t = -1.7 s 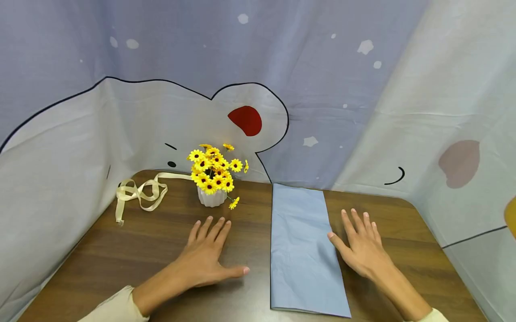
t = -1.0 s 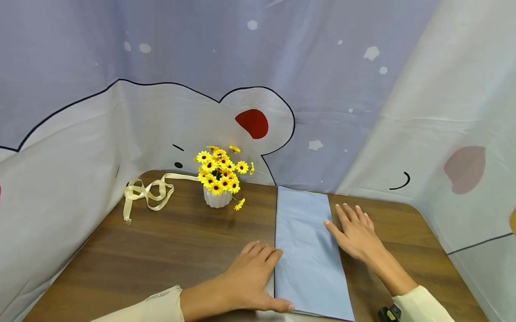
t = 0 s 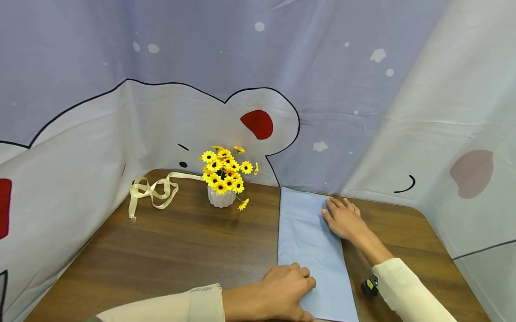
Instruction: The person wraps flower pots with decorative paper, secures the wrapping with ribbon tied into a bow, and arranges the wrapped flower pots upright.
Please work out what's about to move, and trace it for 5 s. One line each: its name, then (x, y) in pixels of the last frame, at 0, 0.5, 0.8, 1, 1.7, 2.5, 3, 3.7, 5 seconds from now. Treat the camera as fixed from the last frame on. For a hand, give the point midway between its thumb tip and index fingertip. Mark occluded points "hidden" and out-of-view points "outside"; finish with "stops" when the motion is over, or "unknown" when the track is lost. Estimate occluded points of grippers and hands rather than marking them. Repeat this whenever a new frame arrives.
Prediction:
blue and mint wrapping paper: (313, 250) (313, 250) (313, 251) (313, 250) (311, 250) (309, 249) (298, 247) (294, 244) (293, 244)
left hand: (309, 303) (308, 308) (311, 306) (311, 299) (297, 286) (282, 272) (257, 240) (265, 246) (248, 246)
right hand: (323, 204) (324, 205) (323, 205) (324, 203) (335, 215) (318, 230) (317, 230) (322, 232) (331, 233)

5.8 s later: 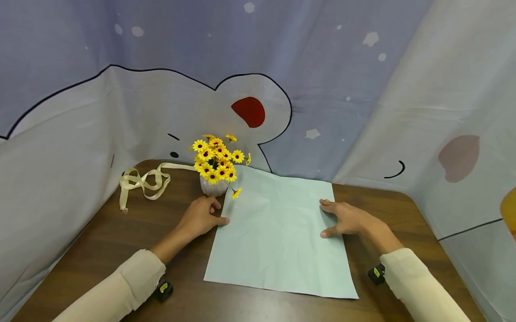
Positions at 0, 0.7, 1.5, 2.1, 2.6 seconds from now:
left hand: (225, 212) (225, 212) (213, 179) (213, 177) (212, 175)
right hand: (319, 218) (319, 219) (312, 246) (314, 257) (313, 257)

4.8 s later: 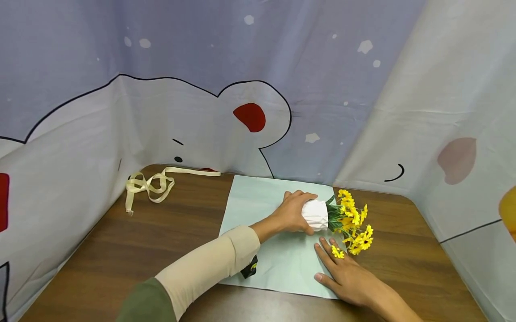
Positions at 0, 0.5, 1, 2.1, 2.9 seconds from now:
blue and mint wrapping paper: (281, 239) (281, 239) (281, 239) (282, 234) (272, 232)
white pot of yellow flowers: (337, 218) (338, 220) (337, 219) (330, 218) (325, 220)
left hand: (314, 213) (314, 214) (312, 209) (228, 202) (223, 199)
right hand: (313, 258) (313, 258) (308, 269) (308, 212) (304, 213)

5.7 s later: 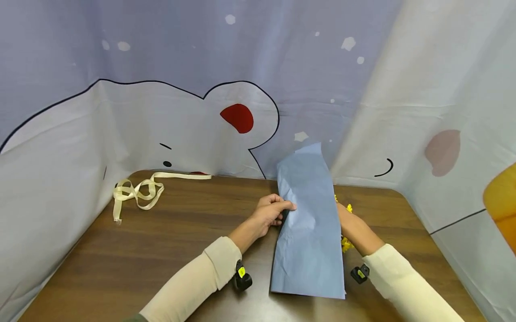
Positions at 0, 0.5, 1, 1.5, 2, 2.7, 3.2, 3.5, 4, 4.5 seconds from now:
blue and mint wrapping paper: (310, 224) (310, 222) (311, 225) (310, 223) (309, 221) (306, 204) (300, 205) (301, 206) (300, 207) (292, 206)
white pot of yellow flowers: hidden (349, 235) (349, 235) (351, 228) (349, 226) (306, 175) (305, 178) (305, 179) (304, 181) (295, 180)
left hand: (288, 206) (290, 205) (289, 203) (299, 199) (301, 200) (287, 212) (288, 205) (287, 206) (287, 207) (281, 207)

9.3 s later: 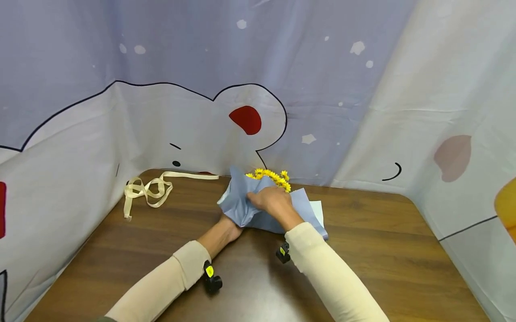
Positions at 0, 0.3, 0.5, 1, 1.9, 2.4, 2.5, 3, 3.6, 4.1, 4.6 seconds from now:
blue and mint wrapping paper: (266, 212) (267, 214) (267, 213) (266, 213) (271, 212) (275, 215) (275, 215) (277, 216) (287, 213) stops
right hand: (260, 193) (261, 193) (260, 190) (258, 193) (273, 185) (272, 195) (271, 195) (274, 200) (307, 199) (310, 210) (317, 207)

